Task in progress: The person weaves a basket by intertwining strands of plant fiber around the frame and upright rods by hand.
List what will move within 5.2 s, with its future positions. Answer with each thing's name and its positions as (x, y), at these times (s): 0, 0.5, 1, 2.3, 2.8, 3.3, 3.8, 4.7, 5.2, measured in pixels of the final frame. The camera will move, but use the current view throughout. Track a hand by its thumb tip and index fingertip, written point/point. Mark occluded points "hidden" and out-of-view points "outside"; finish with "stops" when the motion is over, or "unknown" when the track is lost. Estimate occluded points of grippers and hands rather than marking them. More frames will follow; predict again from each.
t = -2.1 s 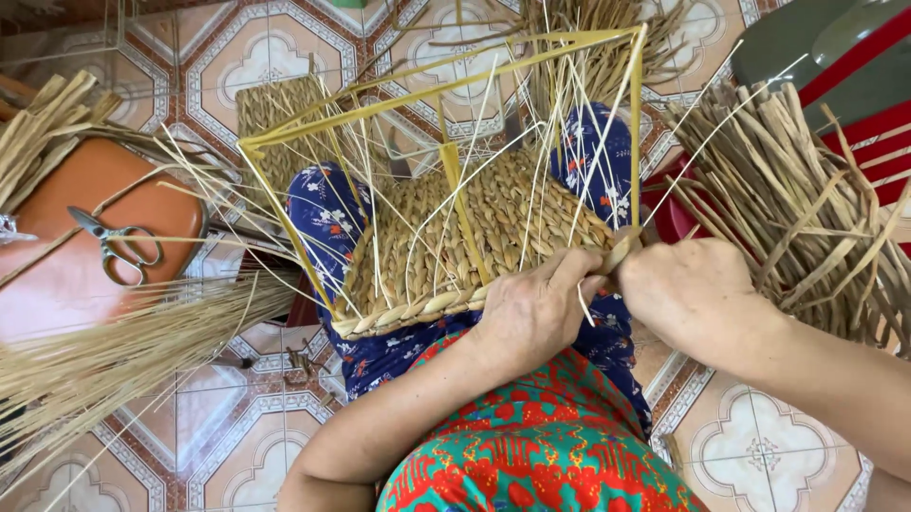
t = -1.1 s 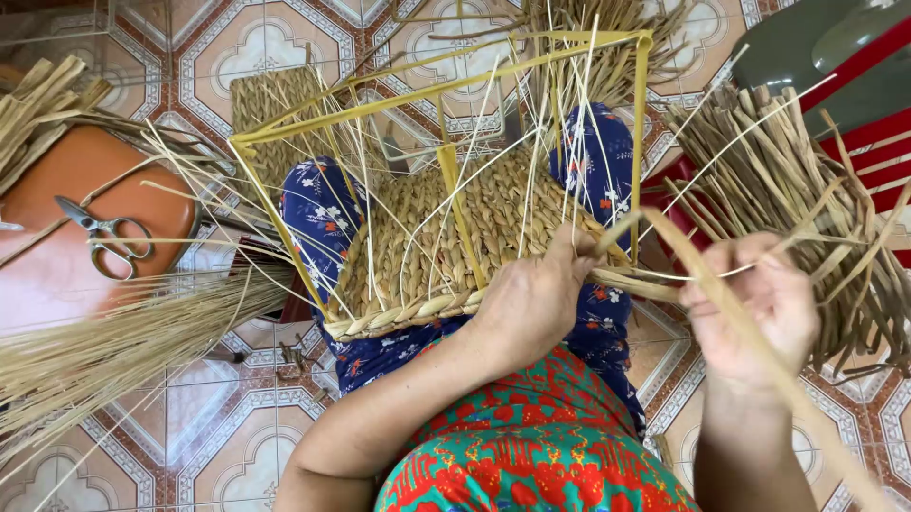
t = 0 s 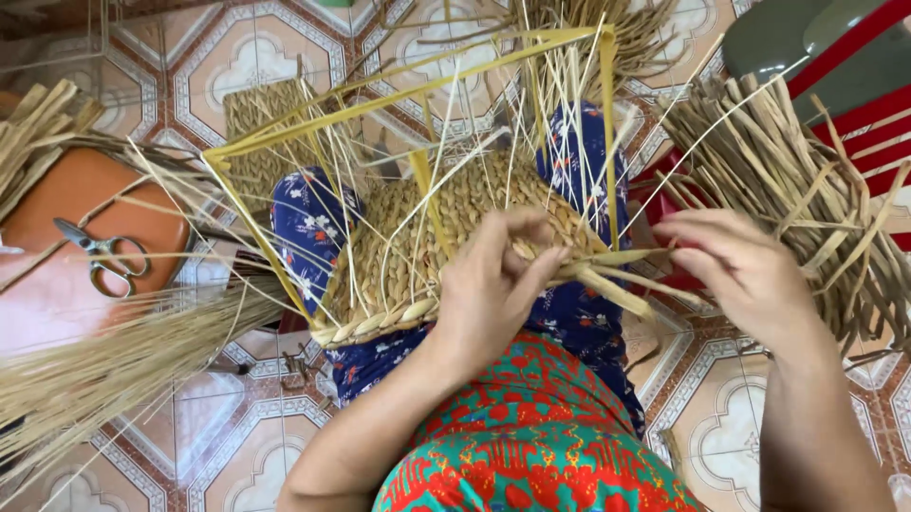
partly woven basket with yellow frame and rods: (434, 210) (429, 208) (432, 209) (441, 205) (433, 205) (436, 210) (256, 173) (485, 154) (510, 185)
long dried fiber strand: (633, 257) (700, 264) (661, 207) (651, 304) (653, 318) (596, 228) (508, 90) (465, 356) (452, 356)
short dried fiber strand: (612, 292) (628, 286) hidden (641, 160) (707, 227) (633, 165) (490, 44) (435, 225) (465, 302)
left hand: (559, 254)/(550, 232) (599, 277)/(595, 217) (621, 271)/(597, 270) (509, 252)/(518, 236) (595, 270)/(604, 250) (635, 241)/(615, 224) (474, 72)/(441, 51) (291, 259)/(289, 248) (329, 288)/(328, 267)
right hand: (679, 257)/(669, 234) (655, 306)/(648, 274) (644, 229)/(635, 201) (701, 202)/(686, 203) (795, 219)/(752, 215) (639, 231)/(629, 219) (615, 207)/(610, 187) (686, 155)/(655, 148) (728, 212)/(714, 193)

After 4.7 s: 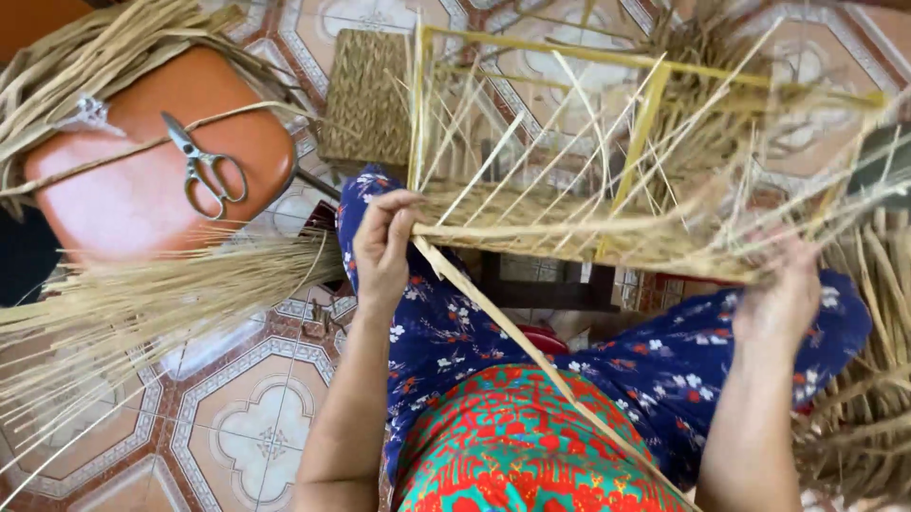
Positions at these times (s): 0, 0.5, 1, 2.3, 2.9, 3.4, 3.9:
partly woven basket with yellow frame and rods: (626, 178) (639, 216) (643, 221) (611, 205) (608, 207) (637, 203) (627, 200)
long dried fiber strand: (541, 363) (540, 359) (547, 357) (521, 367) (528, 370) (538, 356) (519, 341)
short dried fiber strand: (555, 229) (570, 313) (333, 164) (534, 289) (534, 288) (575, 275) (610, 291)
long tan fiber strand: hidden hidden hidden hidden outside (859, 234) (669, 291)
left hand: (406, 212)/(408, 202) (437, 253)/(444, 233) (431, 235)/(439, 229) (423, 230)/(425, 222) (424, 230)/(426, 221) (449, 231)/(448, 219) (445, 256)/(441, 245)
right hand: (816, 247)/(781, 229) (835, 316)/(824, 292) (500, 274)/(487, 236) outside outside (811, 290)/(800, 269) (483, 254)/(490, 240)

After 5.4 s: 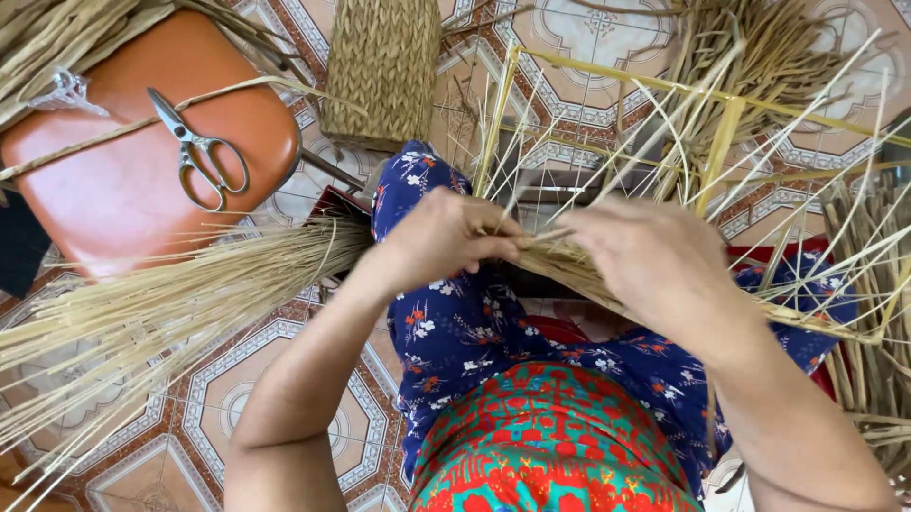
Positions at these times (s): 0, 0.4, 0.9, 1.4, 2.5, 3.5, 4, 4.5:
long dried fiber strand: (576, 282) (531, 274) (555, 292) (585, 323) (586, 328) (593, 327) (584, 321) (591, 274)
long tan fiber strand: (683, 284) (616, 260) (653, 243) (614, 282) (715, 250) (809, 265) (704, 291) (785, 320)
left hand: (514, 252)/(524, 235) (502, 248)/(507, 231) (501, 239)/(504, 230) (524, 262)/(536, 243) (535, 261)/(534, 249) (555, 261)/(567, 244) (516, 241)/(513, 222) (557, 254)/(560, 225)
right hand: (573, 241)/(563, 221) (559, 268)/(548, 245) (621, 225)/(602, 231) (589, 289)/(601, 261) (601, 280)/(605, 268) (630, 280)/(638, 254) (639, 326)/(646, 302) (630, 299)/(628, 272)

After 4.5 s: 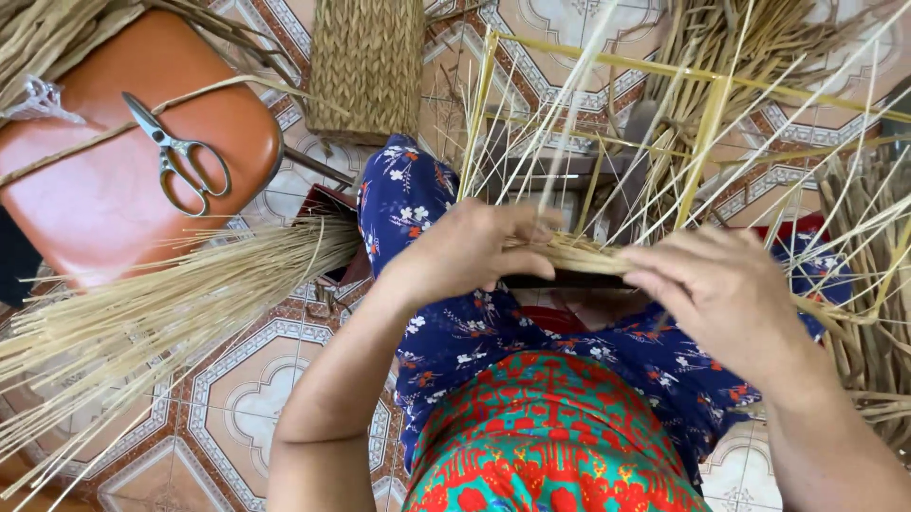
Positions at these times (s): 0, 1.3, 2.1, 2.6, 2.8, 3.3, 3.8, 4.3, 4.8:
long dried fiber strand: (584, 262) (588, 297) (629, 334) (621, 308) (615, 291) (639, 314) (634, 311) (636, 278) (627, 288)
long tan fiber strand: (783, 299) (703, 297) (653, 297) (760, 271) (789, 118) (708, 282) (725, 289) (732, 302) (676, 173)
left hand: (549, 244)/(550, 213) (545, 256)/(541, 216) (575, 263)/(581, 243) (552, 253)/(557, 240) (565, 239)/(567, 225) (599, 245)/(606, 235) (566, 258)/(554, 230) (608, 280)/(623, 241) (596, 242)/(594, 227)
right hand: (625, 285)/(621, 258) (593, 258)/(608, 258) (685, 332)/(688, 300) (633, 235)/(622, 221) (674, 252)/(657, 247) (688, 295)/(711, 276) (666, 332)/(687, 301) (668, 303)/(676, 278) (649, 268)/(632, 257)

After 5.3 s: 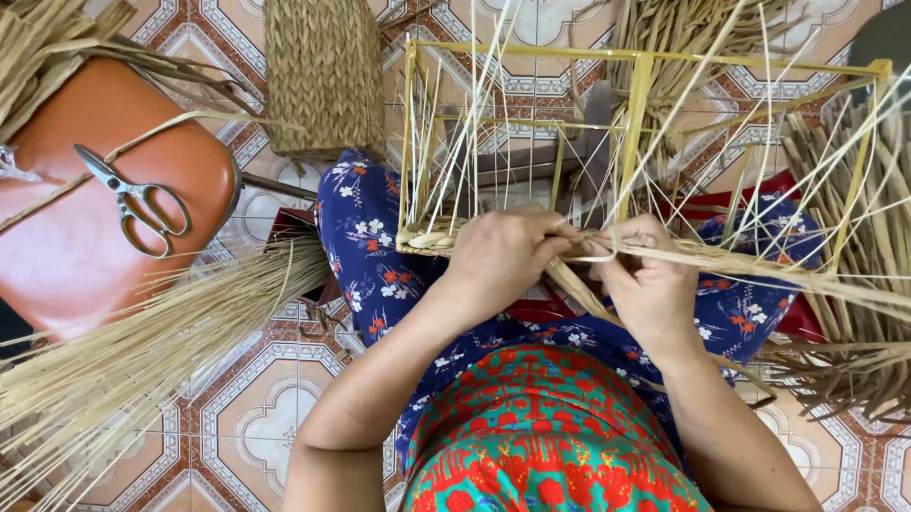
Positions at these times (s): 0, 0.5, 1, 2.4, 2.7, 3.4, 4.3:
partly woven basket with yellow frame and rods: (621, 168) (619, 162) (613, 173) (596, 168) (600, 178) (605, 168) (615, 172)
long dried fiber strand: (581, 292) (582, 290) (591, 270) (577, 264) (591, 269) hidden hidden
long tan fiber strand: (754, 270) (764, 319) (703, 344) (688, 316) (683, 324) (714, 319) (727, 236)
left hand: (563, 242)/(565, 228) (562, 241)/(561, 225) (545, 238)/(538, 230) (526, 236)/(523, 222) (535, 249)/(530, 235) (524, 279)/(529, 275) (561, 253)/(554, 240)
right hand: (590, 245)/(601, 244) (590, 260)/(601, 260) (794, 379)/(773, 364) unknown

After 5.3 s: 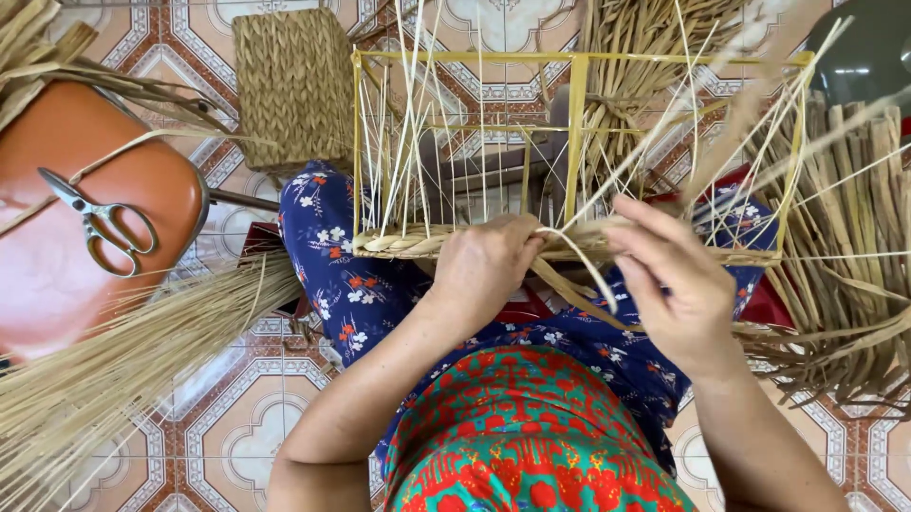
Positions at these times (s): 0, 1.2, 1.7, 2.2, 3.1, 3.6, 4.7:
long tan fiber strand: (726, 149) (743, 147) (732, 224) (716, 205) (762, 284) (676, 352) (671, 377)
left hand: (540, 238)/(528, 235) (557, 268)/(568, 253) (547, 234)/(535, 224) (544, 223)/(528, 215) (537, 223)/(526, 210) (533, 218)/(524, 209) (553, 233)/(549, 235)
right hand: (632, 259)/(642, 207) (577, 268)/(587, 253) unknown

